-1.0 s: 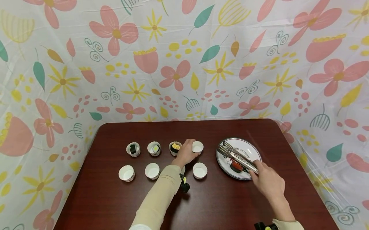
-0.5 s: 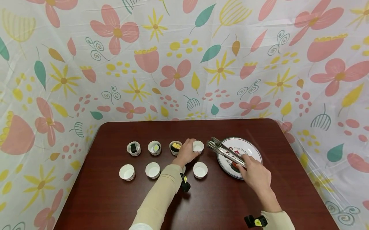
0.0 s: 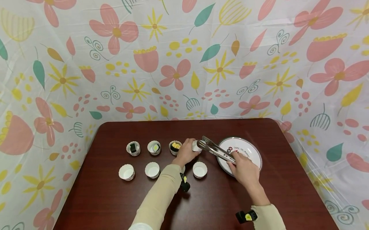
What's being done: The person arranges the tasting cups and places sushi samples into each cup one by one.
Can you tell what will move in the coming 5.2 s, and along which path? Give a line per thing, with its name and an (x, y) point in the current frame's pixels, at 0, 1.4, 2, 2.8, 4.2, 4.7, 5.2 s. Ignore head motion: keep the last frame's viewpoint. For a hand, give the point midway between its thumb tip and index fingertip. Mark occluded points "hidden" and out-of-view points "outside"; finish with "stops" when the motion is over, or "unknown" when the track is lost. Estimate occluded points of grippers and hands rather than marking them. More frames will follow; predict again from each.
metal tongs: (217, 150) (216, 150) (231, 152) (246, 165) (253, 174) stops
sushi roll with pale green center: (204, 143) (196, 148) stops
right hand: (236, 160) (235, 160) (250, 161) (265, 175) (273, 187) stops

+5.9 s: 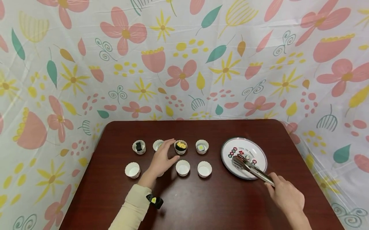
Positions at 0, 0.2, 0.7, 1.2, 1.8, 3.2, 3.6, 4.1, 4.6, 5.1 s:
metal tongs: (254, 170) (253, 170) (251, 166) (250, 165) (245, 161) (196, 150) (182, 151) (164, 154) (151, 159) (146, 164)
sushi with red roe topping: (239, 160) (240, 159) (237, 155) (236, 155) (231, 152) (182, 146) (168, 147) (149, 151) (138, 158) (133, 164)
left hand: (184, 148) (175, 151) (149, 157) (139, 167) stops
right hand: (273, 181) (273, 181) (272, 178) (270, 177) (265, 172) (218, 157) (204, 157) (185, 159) (173, 162) (167, 166)

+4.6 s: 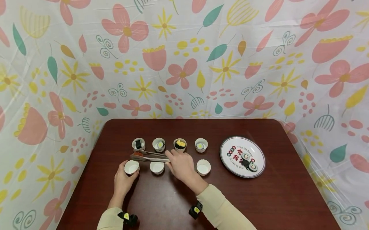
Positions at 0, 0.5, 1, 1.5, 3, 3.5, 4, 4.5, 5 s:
metal tongs: (151, 157) (146, 162) (143, 165) (143, 164) (189, 157) (213, 159) (238, 162) (255, 171) (260, 175)
sushi with red roe topping: (138, 155) (133, 161) (131, 165) (133, 168) stops
right hand: (173, 159) (167, 164) (165, 166) (165, 166) (209, 165) (231, 168) (255, 173) (274, 182) (280, 188)

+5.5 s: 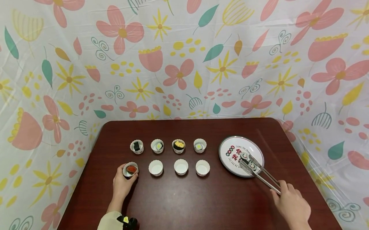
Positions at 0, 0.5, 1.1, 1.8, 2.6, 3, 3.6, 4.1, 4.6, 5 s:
metal tongs: (261, 175) (260, 174) (257, 173) (254, 173) (254, 172) (253, 169) (247, 166) (244, 162) (232, 156) (215, 153)
dark seaweed-wrapped sushi roll: (244, 164) (245, 162) (243, 161) (240, 161) (239, 160) (238, 158) (232, 155) (228, 153) (216, 148) (199, 146)
left hand: (137, 169) (137, 169) (137, 169) (137, 169) (146, 160) (158, 162) (163, 165) stops
right hand: (282, 187) (282, 187) (278, 186) (275, 186) (274, 185) (274, 183) (268, 179) (263, 174) (251, 165) (235, 161)

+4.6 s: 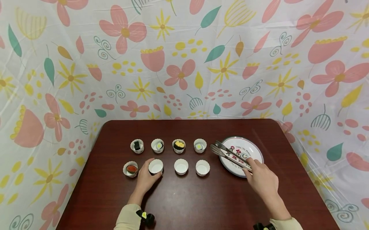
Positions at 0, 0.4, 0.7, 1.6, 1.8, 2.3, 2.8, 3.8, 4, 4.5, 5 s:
metal tongs: (232, 157) (215, 153) (202, 154) (174, 164) (172, 166) (171, 166) (178, 164) (235, 158) (243, 161) (255, 165) (259, 166)
dark seaweed-wrapped sushi roll: (217, 148) (199, 146) (186, 149) (159, 161) (157, 164) (159, 168) stops
right hand: (251, 165) (235, 162) (222, 162) (196, 167) (194, 169) (193, 169) (199, 168) (255, 168) (262, 170) (275, 175) (278, 177)

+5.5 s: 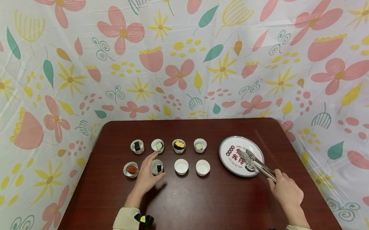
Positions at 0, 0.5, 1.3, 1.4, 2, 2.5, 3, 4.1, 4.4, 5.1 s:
metal tongs: (259, 165) (259, 164) (256, 162) (255, 161) (245, 161) (234, 161) (223, 163) (198, 169) stops
white rice sushi roll: (245, 155) (244, 154) (241, 151) (240, 150) (230, 150) (219, 152) (207, 153) (182, 164) stops
left hand: (167, 163) (179, 162) (190, 166) stops
right hand: (279, 177) (278, 177) (274, 174) (273, 174) (265, 172) (254, 172) (242, 173) (220, 177) stops

